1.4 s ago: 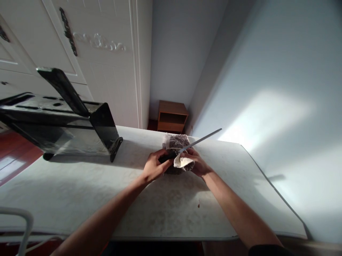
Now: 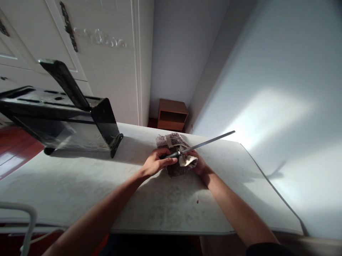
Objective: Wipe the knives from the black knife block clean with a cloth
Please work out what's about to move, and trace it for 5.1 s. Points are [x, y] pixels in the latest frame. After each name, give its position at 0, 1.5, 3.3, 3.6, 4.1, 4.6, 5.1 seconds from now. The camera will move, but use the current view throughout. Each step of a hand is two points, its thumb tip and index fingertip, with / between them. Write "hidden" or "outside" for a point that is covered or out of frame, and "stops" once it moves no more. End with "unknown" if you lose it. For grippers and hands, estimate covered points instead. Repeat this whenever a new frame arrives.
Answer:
black-handled honing steel: [191, 149] [197, 165] [192, 144] [180, 132] [179, 129] [189, 137] [200, 135]
grey-brown patterned cloth: [179, 151] [178, 151] hidden [177, 153] [176, 150] [175, 143] [182, 146]
left hand: [177, 159]/[170, 162] [177, 169]/[170, 173] [178, 155]/[173, 158] [170, 148]/[170, 151] [170, 154]/[171, 145] [176, 161]/[180, 156] [172, 156]/[174, 153]
right hand: [182, 153]/[180, 152] [185, 160]/[180, 154] unknown

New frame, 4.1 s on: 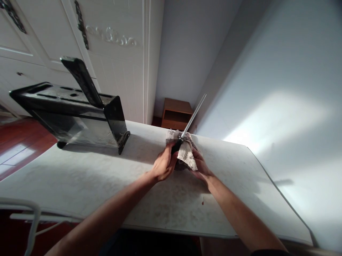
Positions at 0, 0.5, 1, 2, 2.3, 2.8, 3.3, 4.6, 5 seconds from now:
black-handled honing steel: [186, 129] [196, 138] [207, 137] [200, 139] [198, 137] [196, 135] [185, 132] [193, 140] [182, 137]
grey-brown patterned cloth: [183, 150] [182, 143] [188, 147] [179, 144] [180, 144] [180, 144] [180, 142] [193, 148] [192, 147]
left hand: [177, 154]/[177, 144] [182, 161]/[186, 156] [179, 156]/[180, 152] [187, 168]/[187, 161] [187, 170]/[183, 160] [183, 167]/[181, 159] [182, 165]/[183, 161] [169, 138]/[170, 136] [153, 127]/[158, 131]
right hand: [183, 157]/[183, 147] [188, 151]/[186, 149] [200, 142]/[197, 140] [194, 148]/[189, 146] [191, 151]/[188, 150] [190, 153]/[187, 158] [191, 151]/[188, 156] [207, 144]/[204, 143] [208, 143]/[205, 142]

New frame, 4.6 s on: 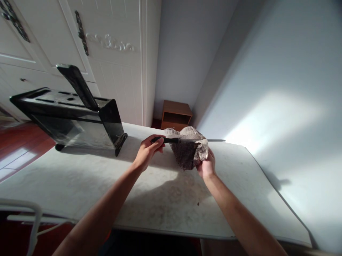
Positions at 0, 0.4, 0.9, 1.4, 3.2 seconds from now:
black-handled honing steel: [187, 141] [177, 138] [173, 136] [172, 136] [154, 142]
grey-brown patterned cloth: [188, 149] [188, 148] [189, 149] [189, 149] [180, 158]
left hand: [163, 139]/[165, 138] [148, 129]/[153, 133] [141, 127]/[146, 128] [142, 132]/[143, 128] [127, 126]/[130, 126]
right hand: [202, 145]/[200, 143] [204, 144]/[201, 143] [205, 144]/[201, 142] [204, 144]/[200, 142] [184, 148]/[182, 148]

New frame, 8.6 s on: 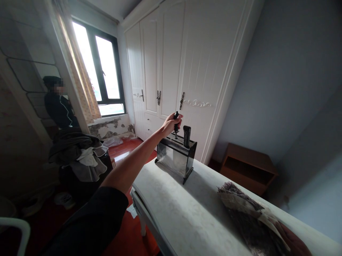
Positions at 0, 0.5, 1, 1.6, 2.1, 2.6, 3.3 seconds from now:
grey-brown patterned cloth: hidden hidden [254, 221] [255, 225] [255, 223] [279, 230] outside
left hand: [183, 116]/[182, 117] [183, 123]/[182, 124] [181, 121]/[181, 124] [191, 142]/[196, 149] [241, 211]/[237, 215] [237, 213]/[231, 220] [238, 217]/[233, 222]

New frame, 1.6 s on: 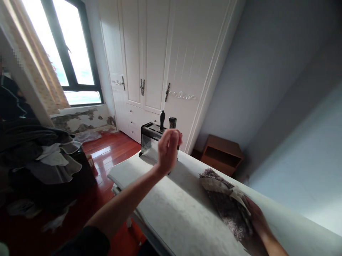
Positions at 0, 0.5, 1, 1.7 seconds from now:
grey-brown patterned cloth: [227, 201] [228, 200] [244, 202] outside
left hand: [176, 133]/[181, 140] [218, 192]/[214, 196] [214, 195]/[210, 200] [215, 198]/[211, 202]
right hand: [240, 195]/[232, 193] [240, 192]/[235, 196] [268, 202]/[271, 215] outside

